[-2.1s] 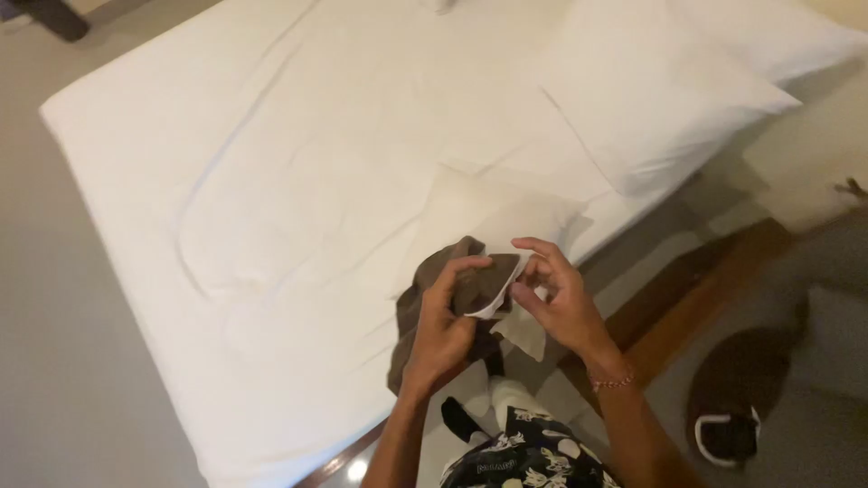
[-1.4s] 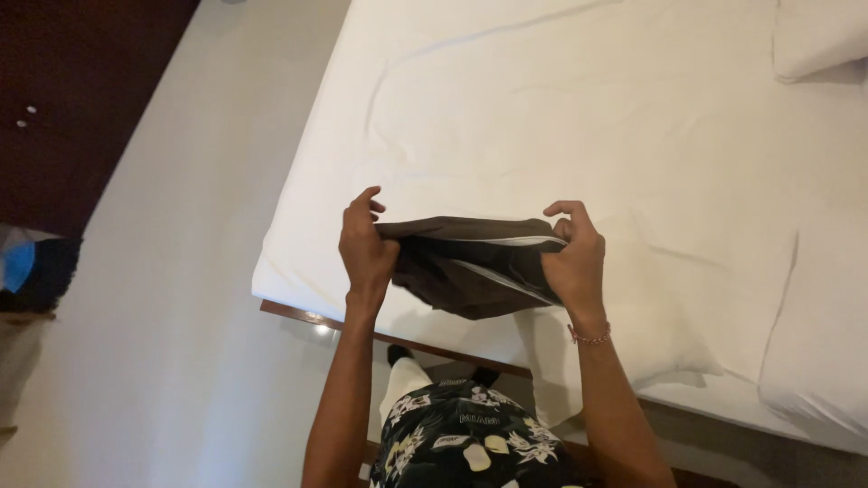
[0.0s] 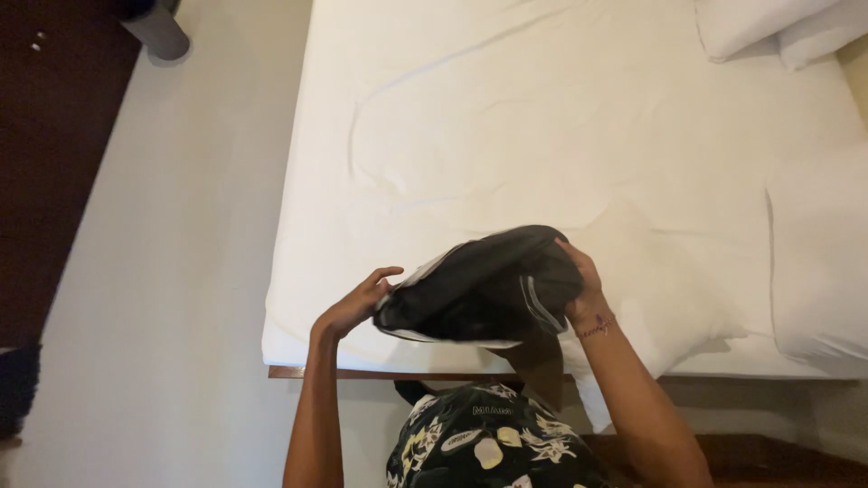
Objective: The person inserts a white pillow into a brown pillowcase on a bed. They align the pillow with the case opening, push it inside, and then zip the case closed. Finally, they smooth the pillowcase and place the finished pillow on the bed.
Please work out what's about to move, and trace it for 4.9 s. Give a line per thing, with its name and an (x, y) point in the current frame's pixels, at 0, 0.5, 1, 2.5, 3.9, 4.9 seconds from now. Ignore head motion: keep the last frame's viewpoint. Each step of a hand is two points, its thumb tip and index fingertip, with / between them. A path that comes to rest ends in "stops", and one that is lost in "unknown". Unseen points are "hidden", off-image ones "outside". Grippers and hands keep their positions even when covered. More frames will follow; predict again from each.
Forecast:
brown pillowcase: (481, 289) (545, 299) (532, 316) (477, 324) (465, 320) (450, 235)
left hand: (383, 281)/(395, 273) (483, 264)/(491, 270) (455, 295)/(470, 285) (437, 359)/(427, 317) (382, 321)/(386, 289) (414, 311)/(403, 287)
right hand: (559, 243)/(536, 234) (593, 264)/(568, 257) (599, 282)/(574, 270) (536, 292)/(542, 271) (534, 326)/(523, 295) (537, 253)/(538, 239)

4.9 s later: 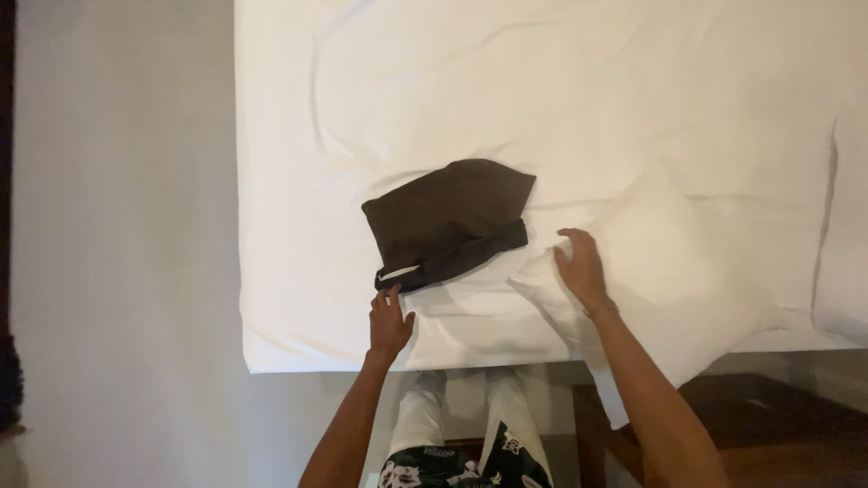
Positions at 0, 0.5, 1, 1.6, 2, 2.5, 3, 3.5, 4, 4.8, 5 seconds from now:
brown pillowcase: (450, 221) (452, 220) (460, 254) (463, 241) (448, 221) (441, 222) (435, 240) (441, 229) (441, 219) (421, 234) (425, 227)
small white pillow: (651, 285) (651, 285) (617, 300) (608, 337) (573, 339) (565, 296) (530, 328) (510, 334) (506, 345) (469, 349) (467, 342)
left hand: (412, 315)/(397, 287) (407, 281)/(410, 272) (479, 309)/(462, 272) (461, 240)/(453, 225) (441, 219)/(434, 218) (448, 225)/(441, 227) (488, 231)/(488, 225) (454, 234)/(440, 233) (473, 235)/(471, 223) (435, 278)/(438, 265) (426, 278)/(425, 272)
right hand: (558, 249)/(560, 231) (690, 208)/(707, 194) (625, 232)/(638, 199) (639, 284)/(640, 248) (615, 302)/(601, 272) (605, 251)/(609, 217) (517, 287)/(532, 243) (472, 290)/(500, 244) (493, 323)/(474, 292) (431, 272)/(433, 280) (425, 264)/(430, 267)

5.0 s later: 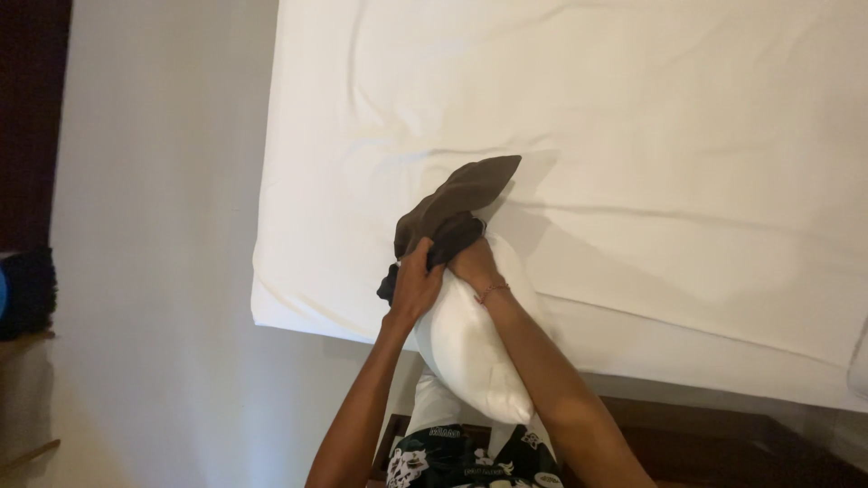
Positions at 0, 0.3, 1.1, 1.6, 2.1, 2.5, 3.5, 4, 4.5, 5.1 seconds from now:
brown pillowcase: (448, 210) (455, 211) (456, 220) (466, 225) (469, 227) (471, 224) (451, 222) (454, 222) (468, 229) (467, 215)
small white pillow: (471, 332) (476, 321) (528, 299) (560, 266) (553, 275) (551, 263) (544, 252) (533, 268) (548, 258) (542, 268)
left hand: (440, 262)/(439, 256) (437, 252)/(440, 247) (501, 239)/(485, 243) (504, 250)/(495, 252) (456, 309)/(436, 291) (457, 305)/(440, 296) (459, 273)/(445, 279) (487, 266)/(458, 255) (520, 242)/(516, 250) (501, 240)/(484, 231)
right hand: (441, 248)/(446, 251) (455, 245)/(465, 240) (519, 284)/(510, 248) (482, 252)/(485, 230) (496, 252)/(493, 225) (474, 330)/(470, 286) (463, 305)/(478, 299) (542, 259)/(561, 210) (493, 271)/(493, 253) (525, 261)/(524, 255)

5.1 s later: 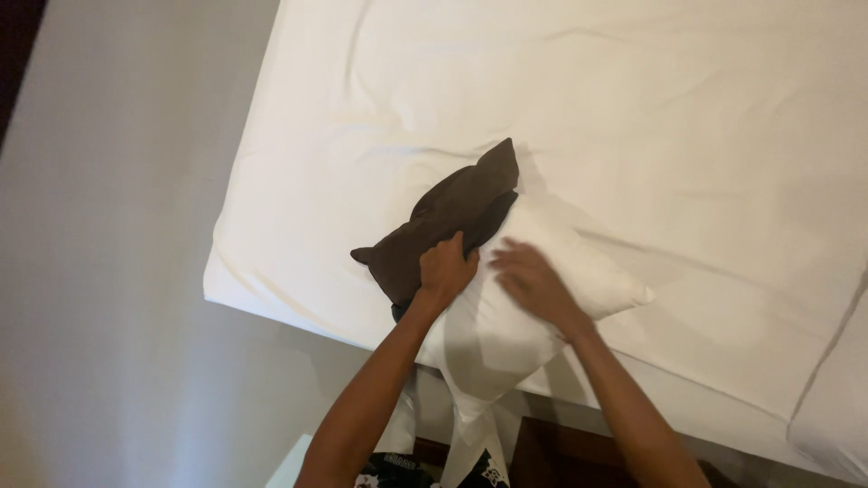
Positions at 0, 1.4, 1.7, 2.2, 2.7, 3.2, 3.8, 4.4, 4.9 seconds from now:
brown pillowcase: (445, 221) (394, 253) (355, 248) (336, 255) (339, 252) (367, 249) (346, 265) (342, 260) (313, 289)
small white pillow: (513, 287) (498, 315) (486, 314) (475, 314) (479, 308) (483, 289) (465, 316) (444, 311) (429, 309)
left hand: (476, 252)/(460, 240) (425, 311)/(402, 295) (410, 258)/(386, 216) (380, 248)/(376, 228) (389, 249)/(388, 248) (422, 251)/(422, 257) (381, 312)/(360, 289) (341, 278)/(335, 263) (327, 329)/(330, 298)
right hand: (497, 278)/(497, 272) (464, 354)/(466, 350) (453, 351)/(438, 343) (415, 358)/(399, 319) (443, 358)/(407, 308) (418, 301)/(417, 280) (355, 398)/(356, 373) (369, 344)/(366, 305) (341, 338)/(343, 328)

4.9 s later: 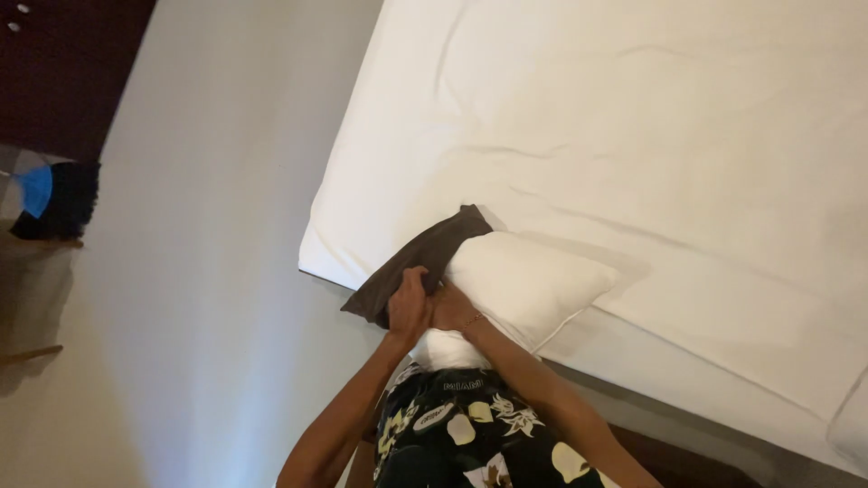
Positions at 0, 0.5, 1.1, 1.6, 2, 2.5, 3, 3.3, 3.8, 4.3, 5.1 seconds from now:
brown pillowcase: (411, 263) (413, 253) (419, 242) (470, 244) (458, 241) (467, 255) (470, 251) (474, 251) (479, 253) (484, 250) (474, 248)
small white pillow: (502, 289) (486, 290) (476, 298) (483, 322) (478, 318) (464, 338) (490, 331) (475, 327) (448, 321) (457, 320) (468, 313)
left hand: (420, 297)/(425, 271) (404, 281)/(394, 249) (405, 261)/(398, 235) (460, 248)/(464, 236) (483, 233)/(498, 221) (495, 297)/(530, 280) (505, 273)/(522, 256) (520, 272)/(535, 259) (515, 296)/(531, 288) (487, 268)/(505, 253) (420, 257)/(412, 240)
right hand: (421, 310)/(421, 302) (480, 259)/(482, 233) (517, 256)/(525, 269) (527, 324)/(537, 328) (485, 299)/(488, 276) (469, 303)/(478, 297) (560, 331)/(567, 309) (540, 329)/(542, 302) (493, 324)/(485, 312) (502, 288)/(507, 299) (513, 329)/(511, 292)

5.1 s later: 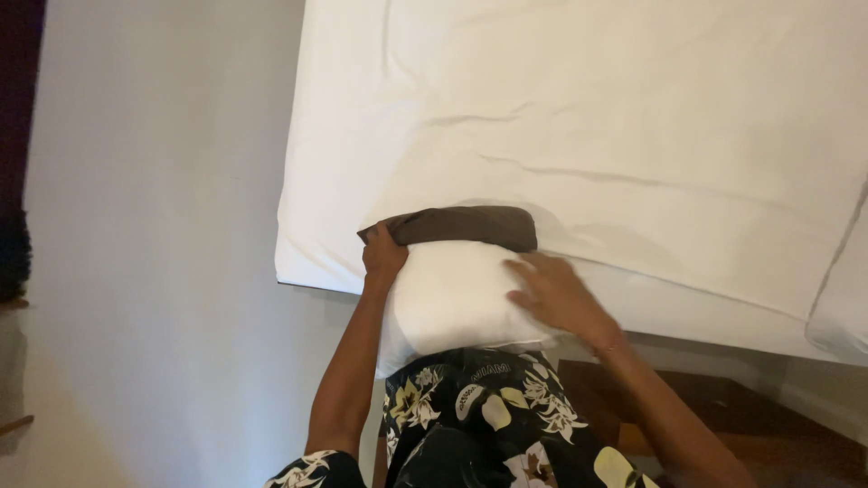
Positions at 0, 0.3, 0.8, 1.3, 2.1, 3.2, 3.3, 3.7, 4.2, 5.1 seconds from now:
brown pillowcase: (452, 225) (450, 222) (445, 216) (432, 204) (410, 214) (396, 223) (395, 221) (390, 221) (395, 218) (400, 245)
small white pillow: (458, 291) (468, 288) (482, 278) (493, 258) (489, 252) (491, 227) (494, 224) (492, 222) (497, 222) (482, 229)
left hand: (399, 245)/(387, 229) (396, 246)/(384, 227) (384, 248)/(374, 223) (397, 237)/(388, 217) (388, 248)/(374, 227) (391, 261)/(372, 247) (397, 256)/(374, 240) (414, 252)/(388, 221) (397, 252)/(360, 221) (442, 307)/(408, 306)
right hand: (509, 300)/(500, 263) (409, 341)/(381, 304) (443, 285)/(424, 265) (469, 250)/(459, 239) (440, 249)/(440, 228) (440, 246)/(430, 240) (440, 241)/(433, 238) (435, 255)/(436, 254) (448, 296)/(425, 276) (474, 226)/(460, 217)

